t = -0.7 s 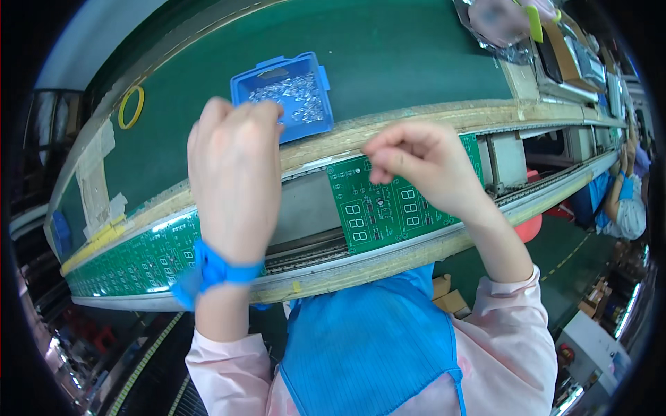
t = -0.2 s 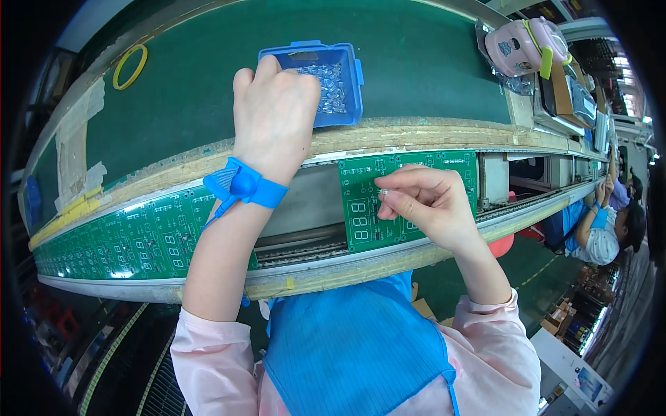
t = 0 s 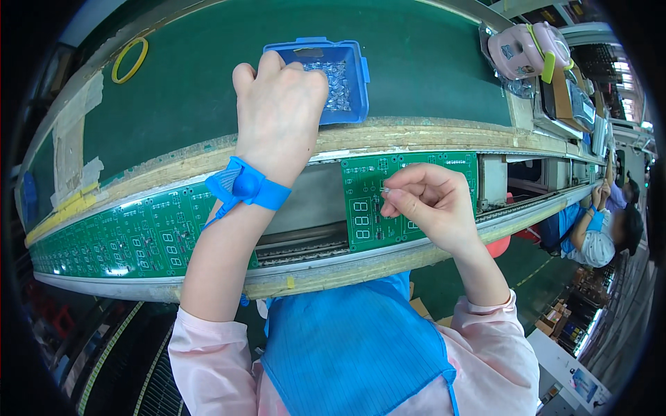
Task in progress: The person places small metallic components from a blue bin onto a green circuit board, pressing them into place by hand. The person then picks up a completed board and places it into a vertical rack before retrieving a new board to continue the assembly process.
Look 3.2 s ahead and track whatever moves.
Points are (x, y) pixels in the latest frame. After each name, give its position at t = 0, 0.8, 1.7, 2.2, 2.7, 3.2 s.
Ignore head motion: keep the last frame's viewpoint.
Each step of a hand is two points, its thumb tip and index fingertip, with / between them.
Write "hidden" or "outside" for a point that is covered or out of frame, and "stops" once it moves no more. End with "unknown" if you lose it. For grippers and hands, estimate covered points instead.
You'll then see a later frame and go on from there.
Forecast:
small clear LED with metal leads: (384, 189) (367, 170) hidden hidden (375, 168) (375, 168)
left hand: (295, 101)/(305, 98) (330, 139)/(326, 128) (320, 193)/(323, 180) (322, 195)/(325, 183) (301, 202)/(306, 189) (302, 236)/(303, 226)
right hand: (391, 196)/(383, 187) (380, 175)/(377, 166) (379, 174)/(376, 165) (377, 178)/(373, 167) (393, 183)/(385, 161) (362, 265)/(362, 235)

